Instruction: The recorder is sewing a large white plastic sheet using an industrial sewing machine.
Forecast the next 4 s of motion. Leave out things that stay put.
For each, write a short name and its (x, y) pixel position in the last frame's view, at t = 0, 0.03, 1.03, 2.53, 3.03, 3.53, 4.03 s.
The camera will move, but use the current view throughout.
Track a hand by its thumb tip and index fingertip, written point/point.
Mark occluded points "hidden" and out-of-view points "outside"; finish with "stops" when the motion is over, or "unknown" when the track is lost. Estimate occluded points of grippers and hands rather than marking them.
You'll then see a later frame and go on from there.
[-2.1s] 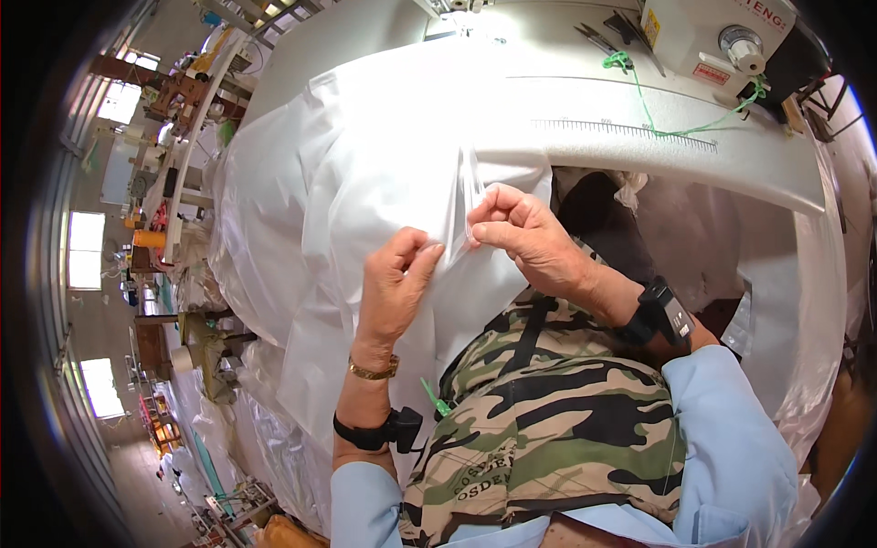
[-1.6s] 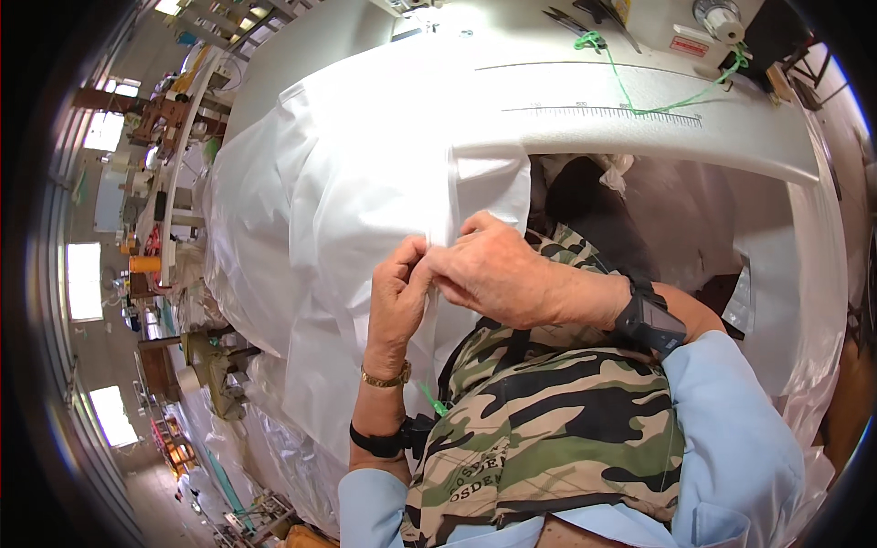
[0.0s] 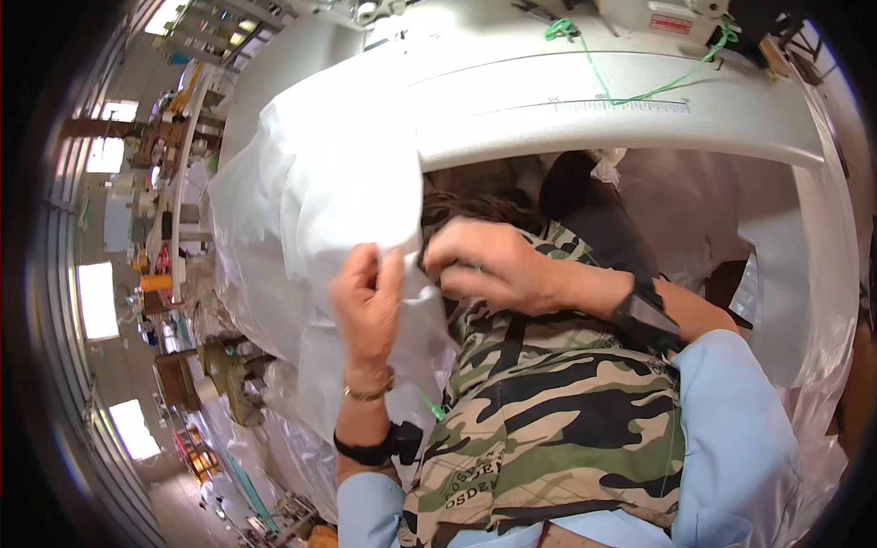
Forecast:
large white plastic sheet: (329, 226) (320, 225) (318, 201) (307, 202) (306, 213) (307, 216) (314, 211)
left hand: (393, 256)/(391, 263) (374, 256)/(372, 264) (377, 175)/(377, 171) (403, 81)/(402, 74) (395, 72)/(399, 66) (411, 74)/(412, 66) (406, 74)/(403, 64)
right hand: (450, 262)/(443, 252) (446, 239)/(437, 230) (412, 146)/(413, 140) (412, 159)/(413, 151) (414, 54)/(412, 44) (404, 54)/(412, 54) (412, 51)/(413, 49)

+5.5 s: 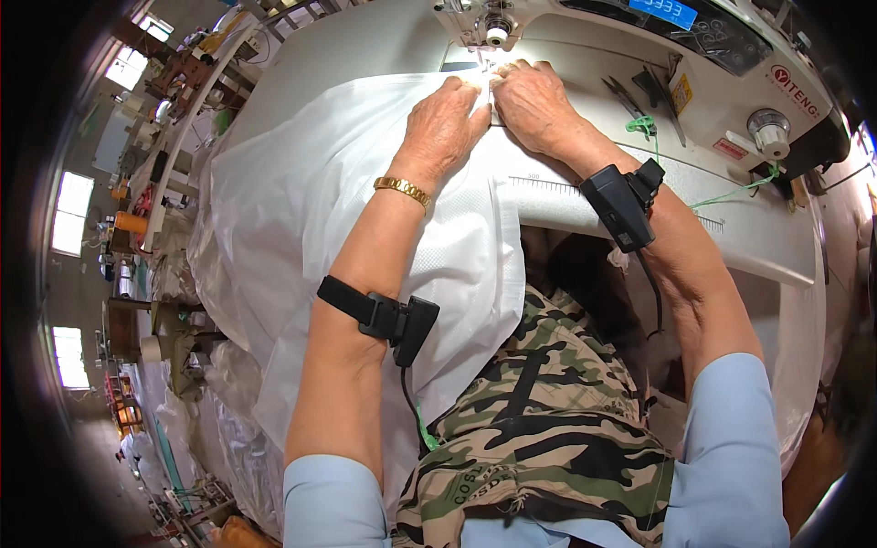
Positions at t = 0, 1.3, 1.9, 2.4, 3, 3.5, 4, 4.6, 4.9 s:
large white plastic sheet: (336, 226) (364, 292) (368, 306) (372, 319) (376, 281) (370, 257) (362, 269) (358, 261) (333, 244)
left hand: (485, 109)/(477, 97) (424, 347)/(423, 339) (450, 314)/(443, 301) (457, 331)/(464, 329) (441, 307)/(442, 309) (449, 310)/(447, 301) (470, 314)/(468, 317) (456, 310)/(453, 321) (341, 291)/(338, 292)
right hand: (503, 100)/(506, 97) (524, 324)/(518, 312) (527, 327)/(525, 319) (465, 403)/(485, 392) (450, 413)/(453, 403) (431, 361)/(421, 341) (525, 322)/(533, 322) (456, 379)/(465, 373) (417, 240)/(419, 226)

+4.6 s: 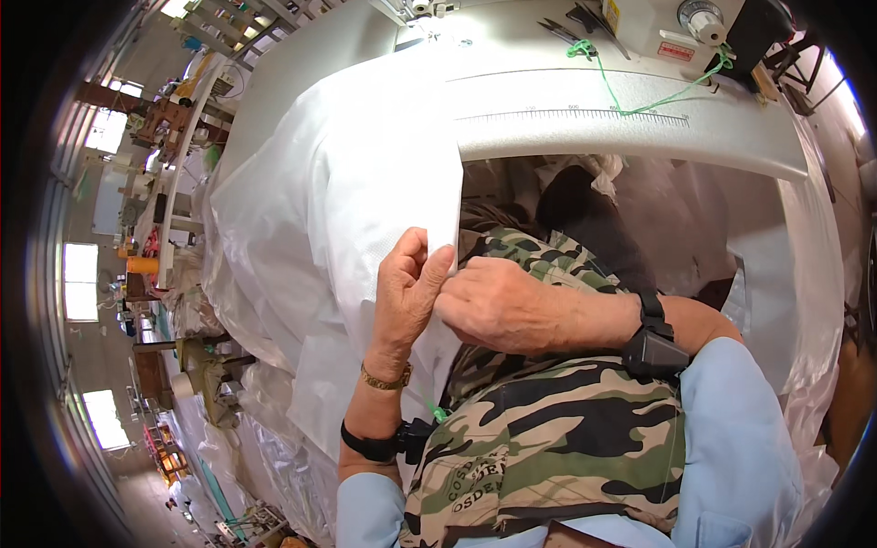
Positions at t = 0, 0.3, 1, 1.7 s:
large white plastic sheet: (343, 219) (320, 212) (321, 223) (322, 237)
left hand: (440, 249)/(439, 261) (328, 244)/(326, 246) (409, 268)/(408, 261) (420, 260)/(400, 229)
right hand: (454, 320)/(460, 309) (399, 201)/(400, 190) (425, 203)/(425, 195) (429, 175)/(421, 164)

